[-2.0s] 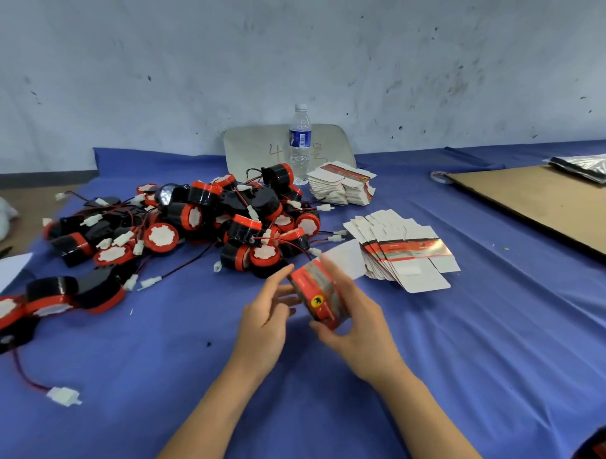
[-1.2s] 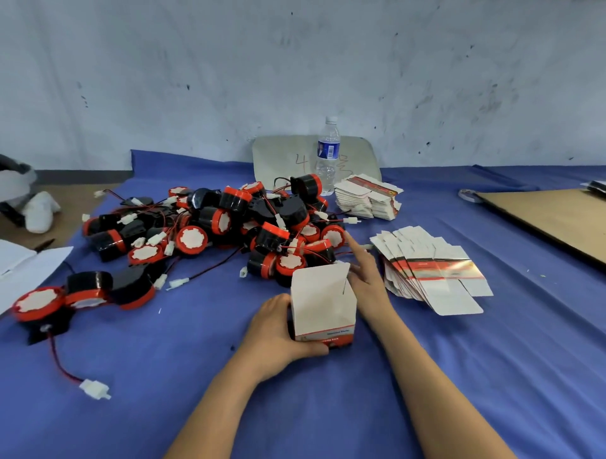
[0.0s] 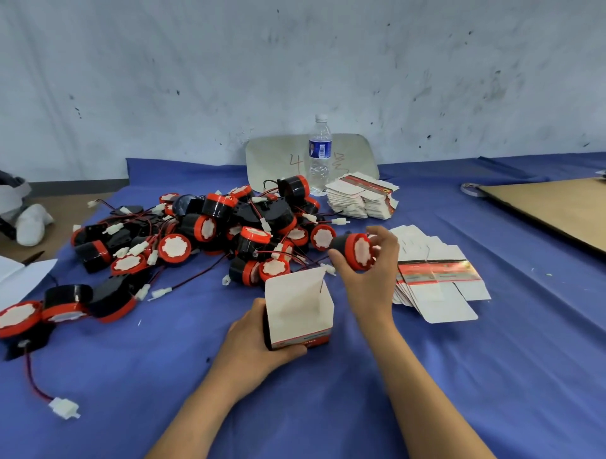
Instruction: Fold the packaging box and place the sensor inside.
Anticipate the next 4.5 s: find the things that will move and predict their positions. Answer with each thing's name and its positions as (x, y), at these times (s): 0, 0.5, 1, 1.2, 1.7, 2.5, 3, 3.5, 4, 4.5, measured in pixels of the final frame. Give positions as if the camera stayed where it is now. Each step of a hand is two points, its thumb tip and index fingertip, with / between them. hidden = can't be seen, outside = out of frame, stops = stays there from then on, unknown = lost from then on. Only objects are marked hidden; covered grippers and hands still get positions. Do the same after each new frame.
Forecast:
red and white packaging box: (299, 312) (265, 298) (264, 297) (265, 295) (275, 300) (275, 295) (276, 294) (271, 292) (273, 292) (278, 293)
black and red round sensor: (352, 251) (272, 286) (259, 301) (261, 305) (270, 306) (271, 306) (274, 306) stops
left hand: (309, 349)/(286, 307) (287, 319)/(256, 301) (285, 319)/(254, 300) (282, 315)/(242, 258) (277, 306)/(281, 315) (290, 314)/(274, 282) (292, 318)/(271, 272) (286, 314)/(263, 265) (280, 308)/(259, 264) (278, 309)/(282, 289)
right hand: (331, 250)/(366, 230) (251, 299)/(275, 267) (259, 295)/(259, 287) (272, 296)/(257, 286) (334, 244)/(347, 226) (293, 281)/(295, 285) (305, 288)/(295, 289) (292, 294)/(279, 280) (287, 294)/(281, 298) (294, 296)/(297, 239)

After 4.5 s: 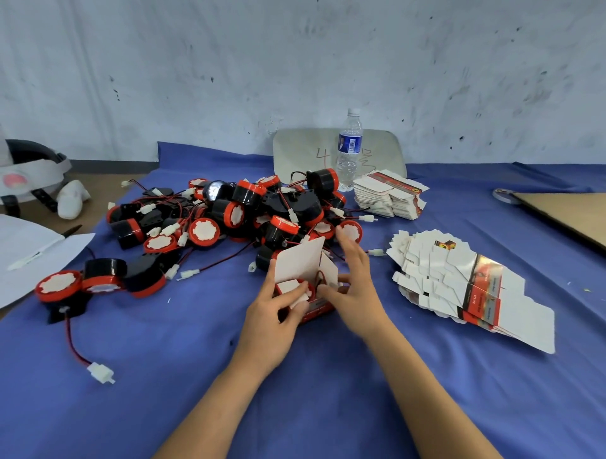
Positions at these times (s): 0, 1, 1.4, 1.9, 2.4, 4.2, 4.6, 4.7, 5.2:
red and white packaging box: (305, 284) (308, 304) (304, 302) (299, 306) (297, 305) (296, 314) (402, 332) (552, 326) outside
left hand: (303, 299)/(309, 280) (285, 296)/(311, 286) (283, 284)/(277, 274) (274, 293)/(292, 297) (287, 305)/(291, 301) (310, 344)/(298, 292) (343, 365)/(335, 310) (327, 362)/(331, 313) (316, 342)/(328, 315)
right hand: (319, 288)/(329, 232) (308, 290)/(299, 273) (304, 283)/(298, 270) (301, 309)/(294, 291) (304, 315)/(299, 292) (288, 333)/(304, 302) (410, 311)/(431, 293) (604, 336)/(595, 328) outside

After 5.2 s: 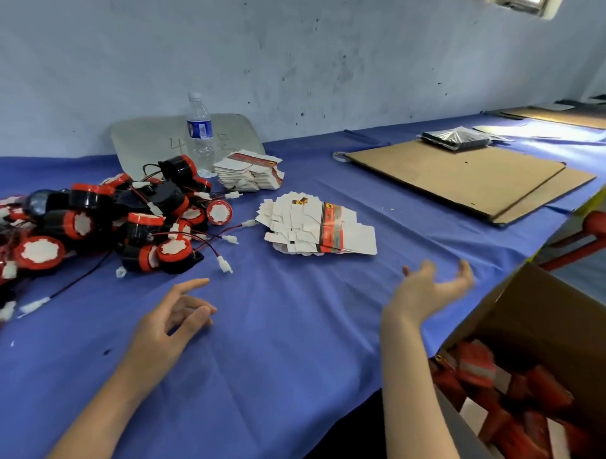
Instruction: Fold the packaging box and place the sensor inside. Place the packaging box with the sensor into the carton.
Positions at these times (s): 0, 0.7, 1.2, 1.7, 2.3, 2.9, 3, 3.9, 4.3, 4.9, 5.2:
red and white packaging box: (333, 229) (321, 228) (313, 225) (331, 188) (161, 257) (170, 272) (170, 273) (185, 276) stops
left hand: (204, 309)/(211, 283) (202, 303)/(217, 294) (205, 300)/(218, 297) (199, 305)/(219, 298) (150, 270)/(97, 241) (206, 307)/(185, 266) (209, 305)/(191, 259) (203, 294)/(146, 240) (205, 294)/(142, 238) (197, 287)/(182, 256) (189, 284)/(180, 270)
right hand: (419, 261)/(448, 251) (321, 249)/(317, 221) (326, 248)/(312, 218) (353, 204)/(352, 197) (196, 249)/(201, 218) (161, 276)/(166, 231) (158, 278)/(175, 220) (207, 251)/(194, 219) (209, 259)/(197, 216) (211, 257)/(191, 227) (202, 257)/(182, 234)

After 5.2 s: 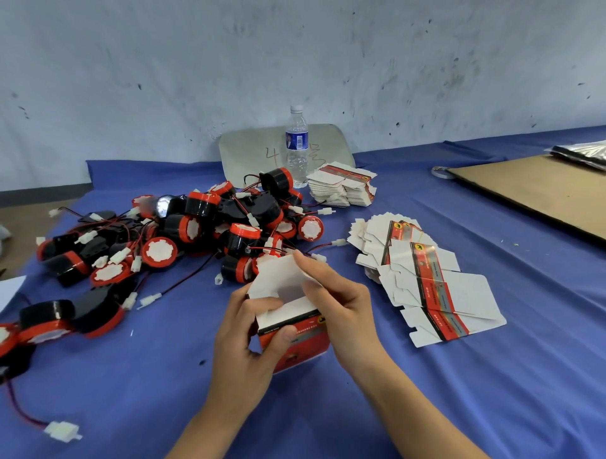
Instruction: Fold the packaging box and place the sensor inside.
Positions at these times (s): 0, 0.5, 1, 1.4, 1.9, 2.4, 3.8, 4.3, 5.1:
red and white packaging box: (290, 314) (289, 313) (292, 320) (280, 310) (280, 314) (286, 314) (298, 321) (302, 324) (292, 318)
left hand: (293, 320)/(282, 299) (295, 327)/(248, 263) (274, 319)/(253, 256) (283, 314)/(259, 269) (306, 334)/(249, 256) (308, 335)/(255, 259) (312, 336)/(265, 258) (314, 339)/(271, 261) (324, 355)/(261, 258)
right hand: (303, 286)/(289, 261) (302, 279)/(298, 255) (290, 302)/(277, 267) (278, 316)/(275, 258) (280, 307)/(278, 260) (287, 304)/(285, 255) (288, 314)/(276, 265) (295, 314)/(277, 276) (299, 312)/(283, 246)

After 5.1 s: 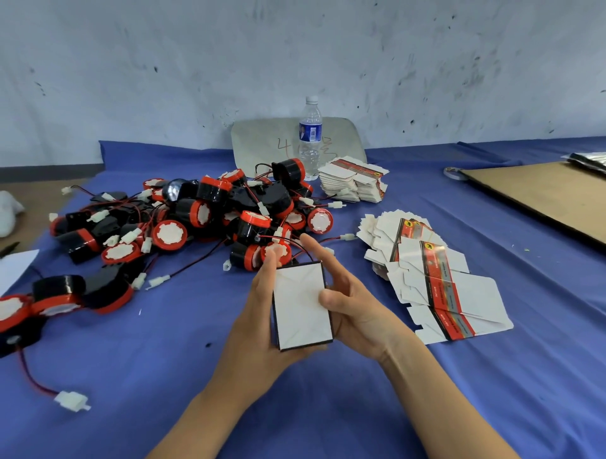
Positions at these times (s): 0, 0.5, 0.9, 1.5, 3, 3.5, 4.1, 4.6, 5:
red and white packaging box: (302, 306) (293, 287) (286, 298) (279, 299) (284, 306) (286, 297) (287, 288) stops
black and red round sensor: (253, 226) (253, 226) (253, 226) (313, 221) (301, 296) (292, 311) (280, 297) stops
left hand: (332, 344)/(274, 244) (292, 317)/(268, 273) (284, 343)/(270, 292) (288, 338)/(241, 251) (319, 337)/(244, 251) (307, 327)/(302, 274) (286, 303)/(283, 299) stops
right hand: (311, 300)/(296, 235) (319, 279)/(303, 247) (289, 218)/(285, 218) (323, 193)/(335, 212) (293, 311)/(297, 273) (305, 306)/(290, 307) (361, 274)/(343, 273) (303, 275)/(296, 274) (314, 282)/(296, 260)

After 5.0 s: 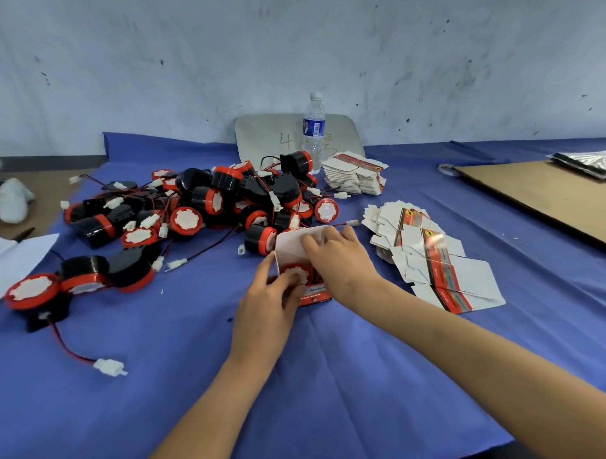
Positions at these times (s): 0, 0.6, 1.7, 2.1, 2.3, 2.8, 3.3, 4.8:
black and red round sensor: (296, 274) (296, 276) (307, 268) hidden hidden hidden hidden hidden
left hand: (302, 285)/(301, 275) (301, 285)/(299, 280) (292, 300)/(309, 274) (307, 299)/(316, 272) (316, 300)/(317, 274) (321, 293)/(322, 272) (299, 280)/(295, 244) (315, 298)/(283, 247)
right hand: (327, 263)/(309, 244) (310, 274)/(321, 283) (318, 277)/(321, 236) (324, 260)/(313, 242) (321, 261)/(309, 245) (315, 263)/(304, 250) (308, 273)/(305, 258) (306, 277)/(297, 260)

